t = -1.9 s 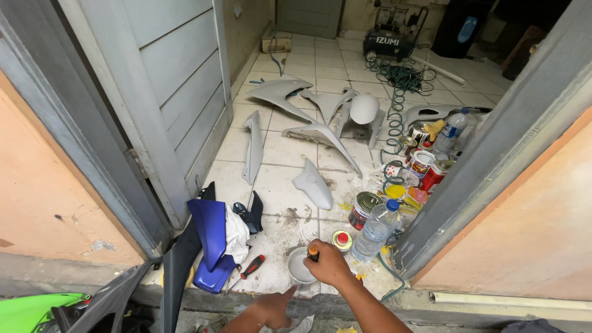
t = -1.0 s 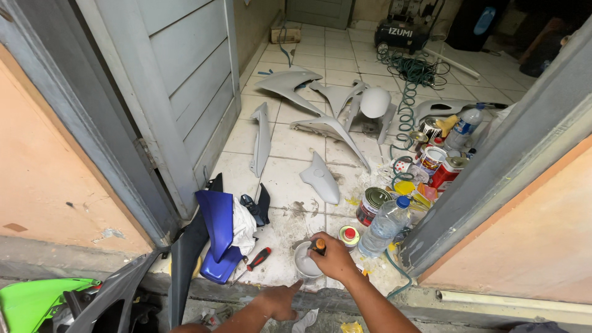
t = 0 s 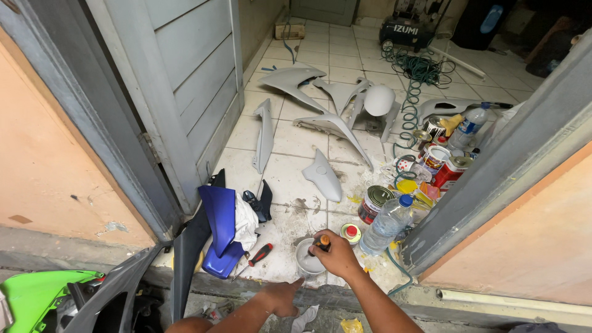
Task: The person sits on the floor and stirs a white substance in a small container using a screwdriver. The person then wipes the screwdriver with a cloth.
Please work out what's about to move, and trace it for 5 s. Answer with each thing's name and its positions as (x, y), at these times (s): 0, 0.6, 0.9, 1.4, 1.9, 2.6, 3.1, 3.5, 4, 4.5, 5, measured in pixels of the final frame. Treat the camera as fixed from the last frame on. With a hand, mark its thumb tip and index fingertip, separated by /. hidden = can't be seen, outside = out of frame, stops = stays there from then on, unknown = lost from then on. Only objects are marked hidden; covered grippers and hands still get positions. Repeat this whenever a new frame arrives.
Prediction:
orange and black handled screwdriver: (320, 244) (319, 246) (318, 247) (321, 246) (317, 246) (321, 247) (317, 248) (318, 248) (321, 248) (315, 255) (319, 248)
right hand: (312, 248)/(315, 241) (311, 250)/(313, 245) (311, 251)/(313, 246) (316, 251)/(318, 246) (310, 251)/(312, 242) (315, 251)/(317, 243) (310, 252)/(313, 245) (309, 250)/(313, 245) (313, 254)/(315, 247) (306, 258)/(310, 253) (310, 254)/(312, 246)

